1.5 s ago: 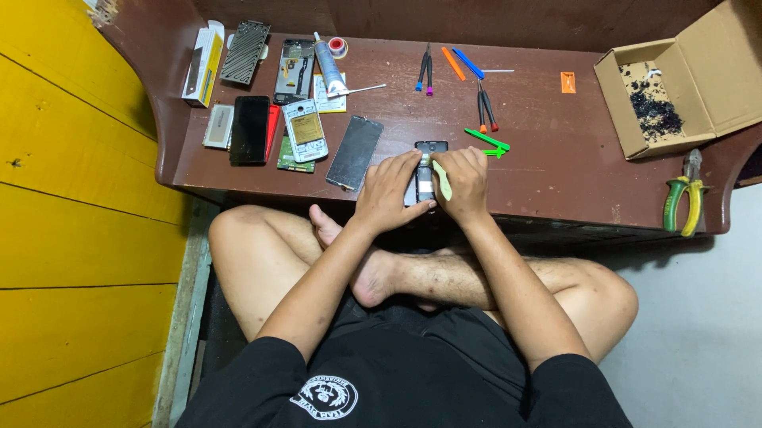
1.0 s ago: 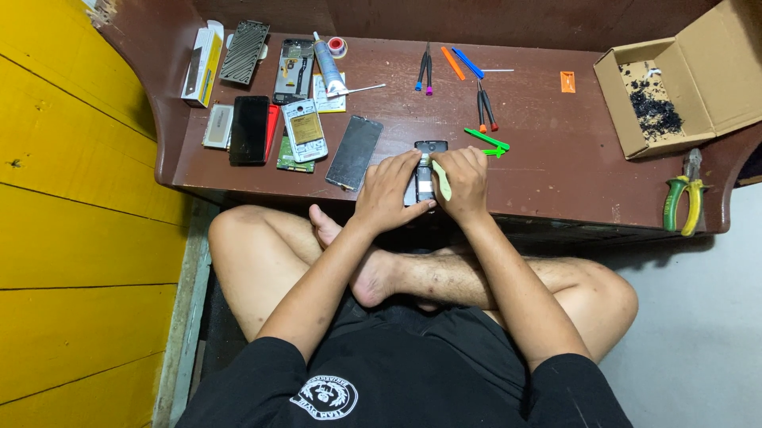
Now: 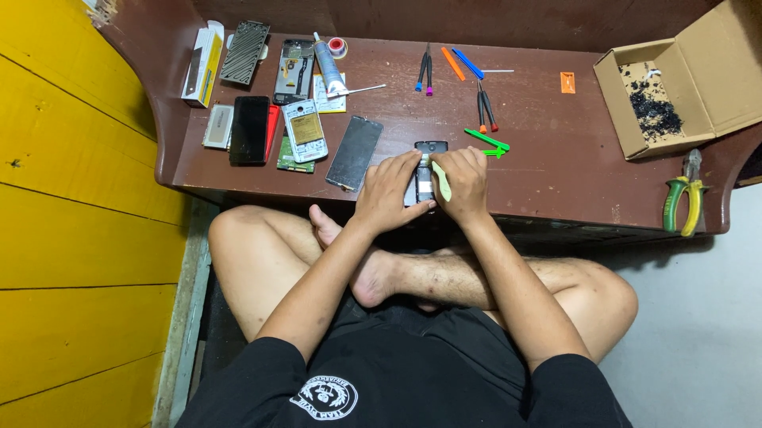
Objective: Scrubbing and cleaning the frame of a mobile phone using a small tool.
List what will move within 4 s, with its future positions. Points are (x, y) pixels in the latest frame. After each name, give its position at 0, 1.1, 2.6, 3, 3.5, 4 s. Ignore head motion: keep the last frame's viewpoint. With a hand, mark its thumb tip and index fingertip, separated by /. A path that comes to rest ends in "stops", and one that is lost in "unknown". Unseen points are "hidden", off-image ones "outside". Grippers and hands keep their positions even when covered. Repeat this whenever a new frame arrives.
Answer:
right hand: (433, 167)/(430, 159) (432, 167)/(430, 158) (425, 177)/(425, 167) stops

